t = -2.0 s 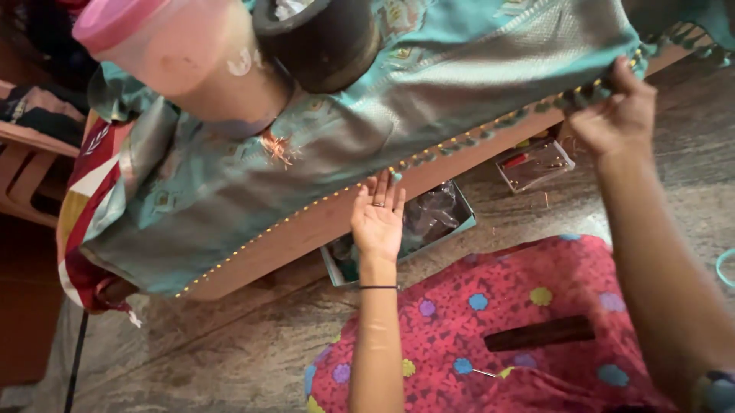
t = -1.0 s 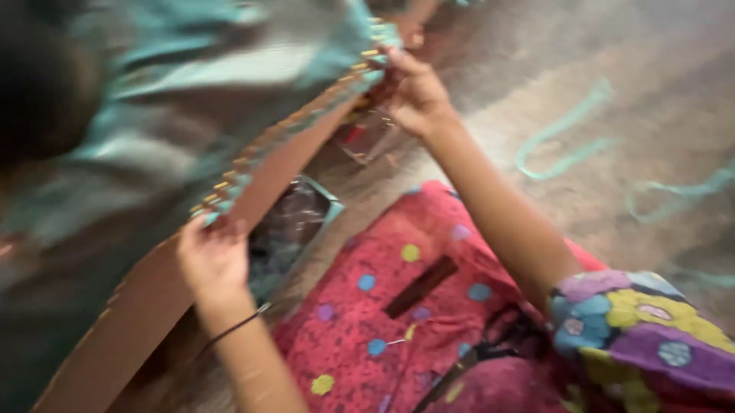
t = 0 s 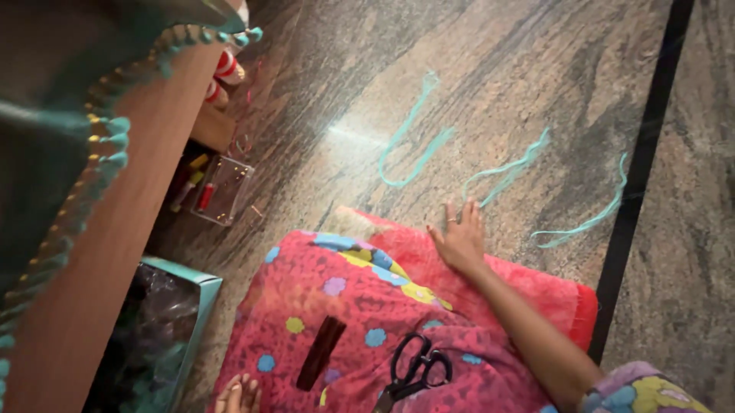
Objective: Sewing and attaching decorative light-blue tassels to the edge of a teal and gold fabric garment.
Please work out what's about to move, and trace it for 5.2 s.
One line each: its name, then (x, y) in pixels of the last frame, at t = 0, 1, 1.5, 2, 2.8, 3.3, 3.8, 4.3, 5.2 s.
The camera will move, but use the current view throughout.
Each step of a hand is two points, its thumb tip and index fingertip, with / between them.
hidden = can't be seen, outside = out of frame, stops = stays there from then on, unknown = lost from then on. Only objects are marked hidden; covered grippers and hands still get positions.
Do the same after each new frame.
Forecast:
light-blue thread bundle: (390, 155) (390, 155) (390, 155) (390, 155) (390, 155) (390, 155) (390, 155) (390, 155) (371, 139)
light-blue thread strand: (508, 172) (470, 173) (494, 161) (479, 155) (479, 155) (479, 155) (433, 141) (427, 139) (407, 138)
light-blue thread strand: (603, 212) (603, 212) (603, 212) (603, 212) (586, 221) (558, 183) (523, 178) (529, 168) (586, 175)
left hand: (232, 385)/(235, 372) (239, 327)/(238, 323) (248, 323)/(248, 316) (247, 318)/(248, 313) (247, 329)/(249, 322) (248, 337)/(248, 332) (248, 342)/(248, 338) (257, 336)/(257, 331) (248, 323)/(248, 317)
right hand: (430, 225)/(453, 198) (512, 152)/(505, 131) (457, 155)/(452, 122) (535, 191)/(532, 165) (593, 151)/(631, 155) (471, 125)/(483, 110) (419, 152)/(432, 134) (440, 127)/(441, 117) (435, 113)/(431, 110)

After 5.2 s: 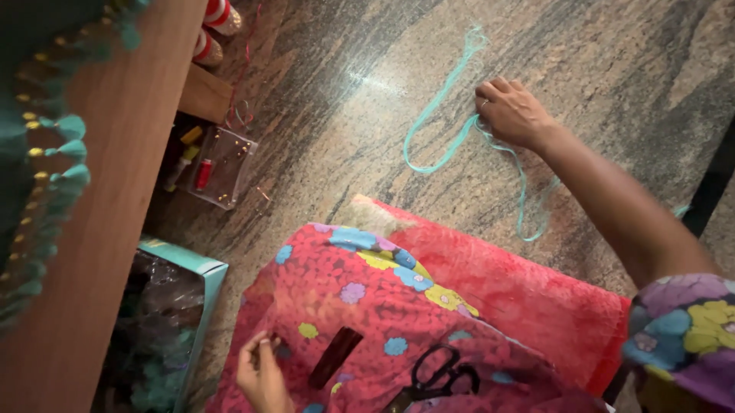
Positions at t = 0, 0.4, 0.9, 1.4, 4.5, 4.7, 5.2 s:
light-blue thread bundle: (411, 143) (412, 183) hidden hidden outside outside outside
light-blue thread strand: (525, 206) (572, 307) hidden hidden hidden hidden hidden
light-blue thread strand: (680, 211) (725, 303) hidden hidden hidden hidden hidden
left hand: (264, 341)/(264, 334) (258, 323)/(258, 314) (463, 279)/(380, 194) (381, 298)/(397, 292) outside outside outside
right hand: (484, 113)/(479, 108) (499, 106)/(486, 102) (410, 143)/(390, 143) outside unknown

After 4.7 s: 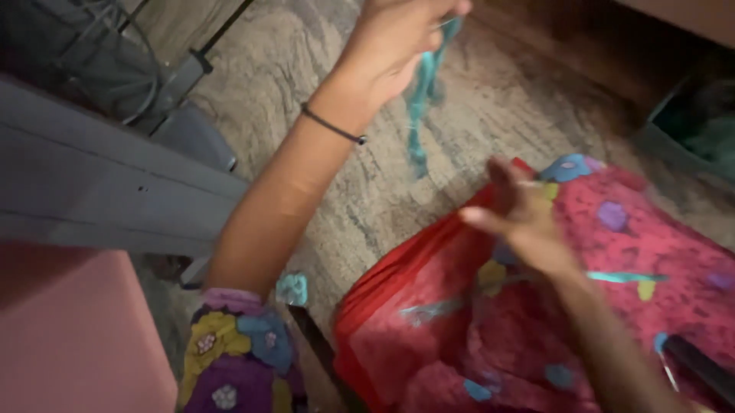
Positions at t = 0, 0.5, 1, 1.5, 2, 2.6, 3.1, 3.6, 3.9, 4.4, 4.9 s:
light-blue thread bundle: (425, 92) (425, 161) (488, 190) (577, 194) (525, 180) (517, 224) (533, 259) (511, 257) (519, 256) (567, 262) (583, 266)
left hand: outside/(455, 3) (397, 30)/(393, 6) (444, 105)/(445, 91) (508, 116)/(508, 101) (494, 112)/(493, 94) (422, 155)/(418, 139) (444, 228)/(438, 214) (435, 241)/(430, 227) (435, 251)/(437, 243) (480, 245)/(480, 234) (534, 281)/(532, 242)
right hand: (477, 212)/(494, 165) (484, 212)/(479, 227) (576, 205)/(559, 211) (673, 219)/(670, 214) (564, 204)/(552, 208) (638, 266)/(628, 262) (631, 274)/(626, 269) outside/(727, 276) (703, 281)/(702, 269) (645, 272)/(650, 258) (642, 272)/(646, 259)

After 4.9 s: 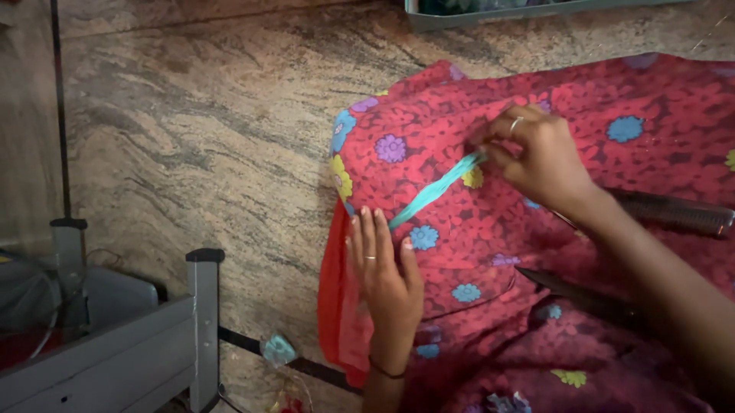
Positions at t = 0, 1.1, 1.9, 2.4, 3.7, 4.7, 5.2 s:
light-blue thread bundle: (431, 195) (442, 203) (431, 184) (421, 210) (523, 142) (436, 160) (440, 147)
metal sewing needle: (565, 220) (565, 220) (565, 220) (565, 220) (565, 220) (526, 190) (500, 194)
left hand: (402, 241)/(375, 212) (417, 191)/(414, 188) (329, 181)/(321, 174) (592, 195)/(585, 186) (563, 136)/(563, 125) (544, 89)/(547, 85) (464, 131)/(465, 126)
right hand: (481, 159)/(475, 146) (465, 214)/(448, 206) (544, 171)/(535, 179) (571, 208)/(560, 208) outside (542, 230)/(539, 223) (511, 213)/(514, 211)

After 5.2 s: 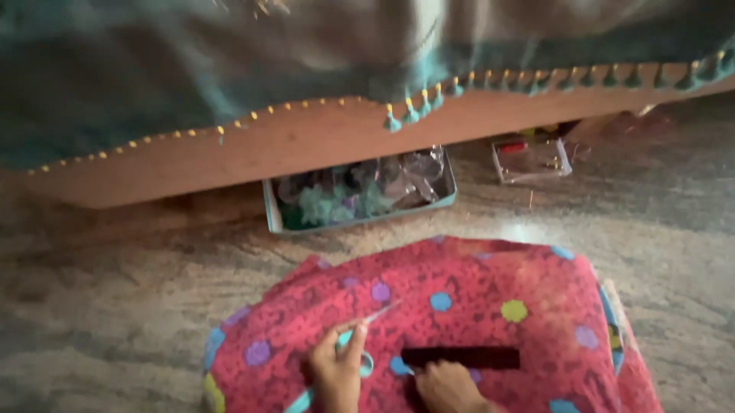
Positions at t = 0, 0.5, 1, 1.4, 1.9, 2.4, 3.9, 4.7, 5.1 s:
light-blue thread bundle: (345, 344) (357, 339) (314, 389) (301, 394) (301, 399) (314, 395) (319, 408) (322, 398) (323, 394)
metal sewing needle: (410, 369) (419, 354) (433, 330) (452, 297) (428, 365) (431, 366) outside (443, 399) (440, 385)
left hand: (362, 326)/(363, 320) (370, 329)/(370, 325) (375, 311)/(376, 307) (398, 328)/(403, 324) (410, 337)/(416, 330) (417, 337)/(420, 328) (414, 324)/(420, 326) (437, 353)/(426, 327) (437, 354)/(425, 336)
right hand: (428, 380)/(430, 377) (520, 176)/(523, 170) (559, 185)/(557, 182) (481, 272)/(465, 252) (453, 319)/(453, 320) (457, 323)/(457, 326) (433, 334)/(424, 321) (442, 322)/(438, 323) (443, 323)/(440, 327)

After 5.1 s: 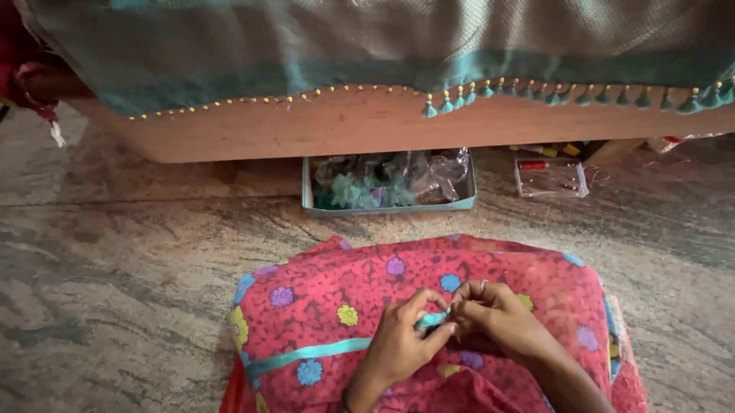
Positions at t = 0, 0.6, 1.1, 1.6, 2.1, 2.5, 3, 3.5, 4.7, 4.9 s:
light-blue thread bundle: (345, 346) (337, 351) (333, 358) (326, 353) (332, 355) (330, 361) (327, 366) (320, 360) (327, 365) (338, 360)
metal sewing needle: (457, 336) (438, 341) (430, 351) (436, 349) (440, 349) (431, 348) (421, 342) (434, 338) (456, 334) (460, 333)
left hand: (453, 325)/(443, 308) (422, 308)/(423, 312) (427, 314)/(423, 302) (433, 331)/(424, 317) (437, 329)/(427, 314) (420, 312)/(424, 316) (408, 308)/(408, 313) (437, 321)/(428, 305) (453, 326)/(440, 306) (447, 307)/(436, 294)
right hand: (458, 307)/(455, 310) (436, 314)/(428, 304) (432, 310)/(430, 311) (428, 318)/(429, 323) (433, 313)/(435, 320) (432, 313)/(432, 315) (423, 313)/(419, 308) (443, 309)/(439, 308) (452, 301)/(447, 302) (457, 293)/(454, 294)

